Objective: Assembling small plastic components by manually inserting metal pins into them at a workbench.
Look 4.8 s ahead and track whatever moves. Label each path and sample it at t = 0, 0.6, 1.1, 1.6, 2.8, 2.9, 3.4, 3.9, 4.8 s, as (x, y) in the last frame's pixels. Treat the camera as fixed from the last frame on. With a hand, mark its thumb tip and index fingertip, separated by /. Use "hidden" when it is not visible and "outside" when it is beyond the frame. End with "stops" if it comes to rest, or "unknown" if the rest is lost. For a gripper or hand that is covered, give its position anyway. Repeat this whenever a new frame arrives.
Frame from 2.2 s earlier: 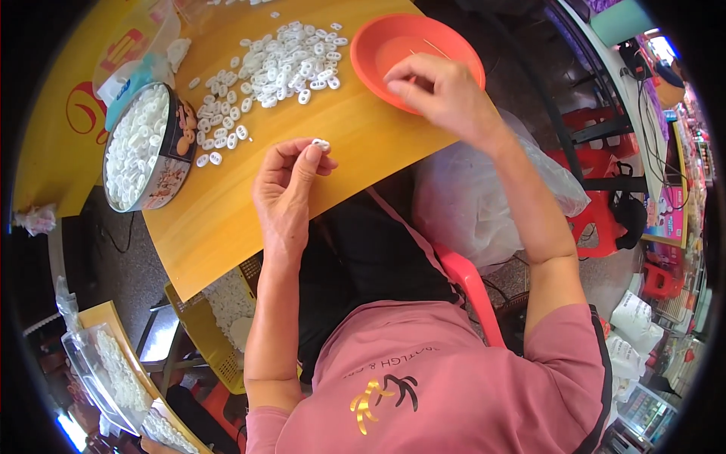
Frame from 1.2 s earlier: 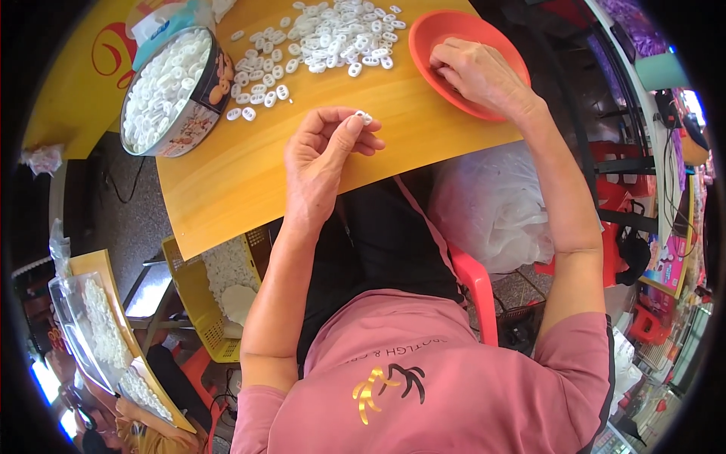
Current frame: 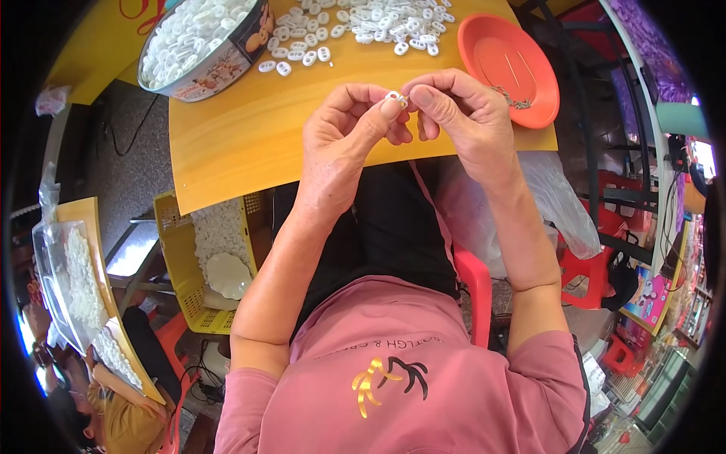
white plastic two-hole insert: (397, 99) (395, 103) (375, 91) (380, 98) (363, 91) stops
small metal pin: (407, 98) (396, 92) (387, 88) (388, 99) (373, 87) (373, 88) (373, 88) (369, 89) hidden
white oval plastic shell: (400, 48) (400, 48) (400, 48) (400, 48) (401, 45) (400, 45) (397, 49) (375, 77) (367, 84)
left hand: (393, 101)/(394, 100) (398, 107)/(394, 108) (373, 91)/(377, 94) (379, 98)/(378, 101) (358, 94)/(361, 94) (358, 95)/(361, 94) (360, 94)/(362, 94) (358, 91)/(360, 93) (353, 94)/(357, 91)
right hand: (421, 94)/(407, 88) (408, 100)/(411, 101) (406, 86)/(400, 84) (393, 93)/(403, 92) (398, 49)/(411, 44) (393, 50)/(407, 44) (396, 53)/(402, 44) (388, 77)/(378, 68) (380, 89)/(373, 71)

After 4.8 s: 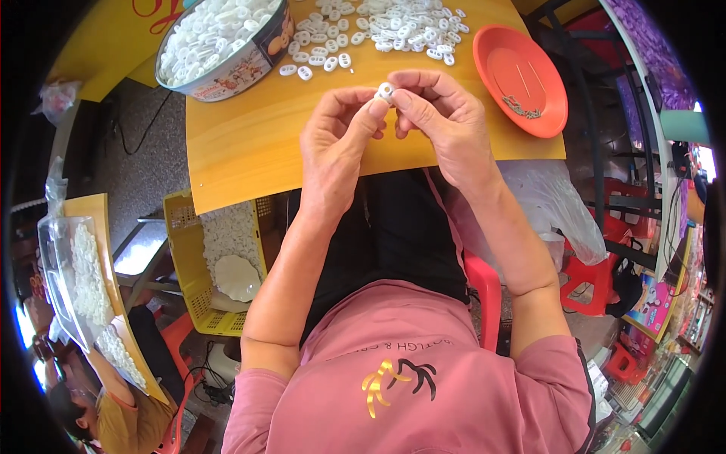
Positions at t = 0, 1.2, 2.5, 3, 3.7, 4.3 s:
white plastic two-hole insert: hidden hidden (392, 63) (392, 63) (387, 90) (392, 102)
left hand: (374, 101)/(377, 98) (178, 210)/(175, 198) (365, 96)/(367, 88) (363, 95)/(365, 88) (377, 93)/(378, 87) (384, 104)/(386, 99)
right hand: (401, 97)/(393, 79) (399, 49)/(399, 44) (418, 73)/(426, 75) (398, 67)/(406, 63) (401, 89)/(394, 91) (519, 92)/(516, 88)

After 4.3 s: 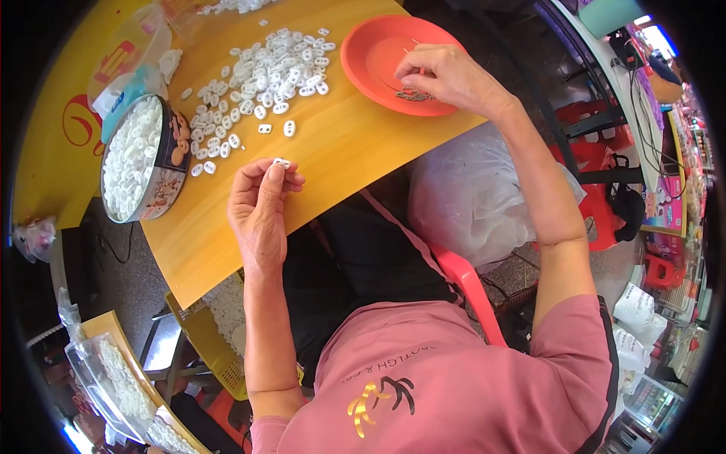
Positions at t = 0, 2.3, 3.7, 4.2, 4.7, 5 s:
right hand: (407, 80)/(404, 76) (408, 59)/(402, 55) (376, 67)/(381, 62) (377, 62)/(376, 57) (374, 64)/(379, 60) (395, 49)/(401, 48)

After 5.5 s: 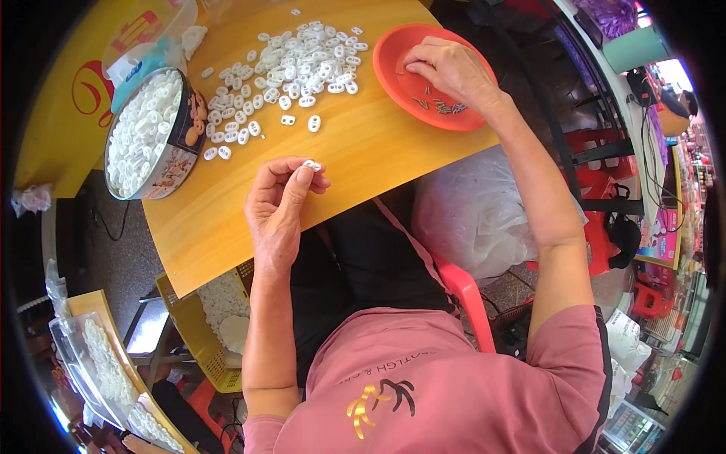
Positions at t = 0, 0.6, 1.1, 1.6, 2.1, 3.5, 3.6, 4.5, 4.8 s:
white plastic two-hole insert: (312, 165) (305, 156) (307, 168) (303, 168) (300, 170) (297, 171) (296, 171) (291, 167) (291, 167)
small metal pin: hidden hidden (316, 166) (313, 168) hidden (304, 171) (303, 170) (298, 161) (297, 162)
right hand: (416, 64)/(416, 60) (385, 85)/(373, 83) (314, 154)/(315, 156) (311, 156)/(313, 156) (308, 159)/(311, 158) (306, 162)/(314, 156) (308, 161)/(316, 156) (323, 114)/(318, 109) (324, 121)/(322, 115)

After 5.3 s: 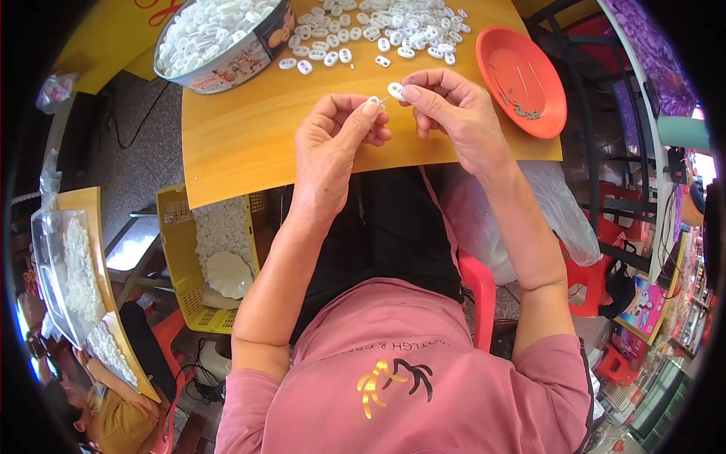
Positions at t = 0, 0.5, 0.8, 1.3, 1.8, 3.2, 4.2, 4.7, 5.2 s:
white oval plastic shell: (397, 91) (392, 91) (391, 90) (383, 96) (378, 94) (235, 148) hidden hidden hidden
white plastic two-hole insert: (382, 61) (382, 61) (382, 61) (382, 61) (382, 61) hidden (385, 53) (399, 61) (431, 93)
right hand: (411, 90)/(404, 86) (405, 95)/(401, 87) (402, 95)/(401, 87) (397, 100)/(394, 91) (393, 97)/(388, 90) (371, 88)/(363, 68) (388, 50)/(394, 47) (411, 60)/(404, 69) (442, 92)/(433, 102)

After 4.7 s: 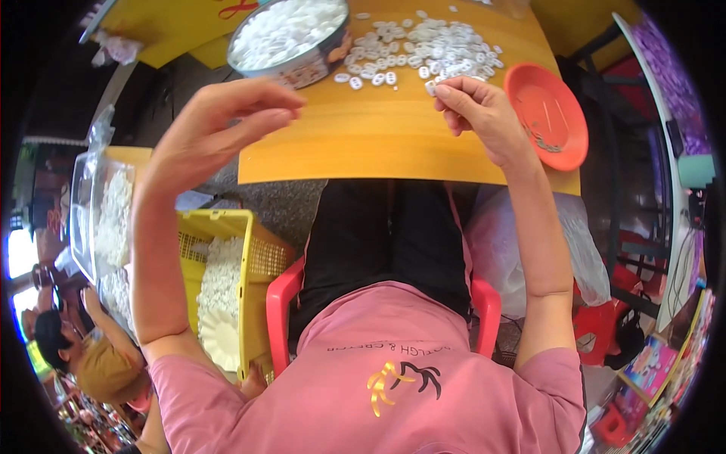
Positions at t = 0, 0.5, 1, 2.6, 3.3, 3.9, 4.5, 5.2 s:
white plastic two-hole insert: (432, 87) (459, 116) (437, 114) (432, 116) (426, 104) (425, 105) (425, 105) (420, 102)
left hand: (282, 120)/(293, 108) (454, 122)/(453, 113) (431, 121)/(427, 120) (425, 119)/(424, 115) (421, 108)/(423, 108) stops
right hand: (442, 88)/(436, 96) (467, 117)/(459, 127) (463, 132)/(466, 134) (539, 125)/(540, 123) (520, 94)/(510, 85) (442, 103)/(437, 106) (439, 103)/(439, 106) (438, 98)/(434, 101)

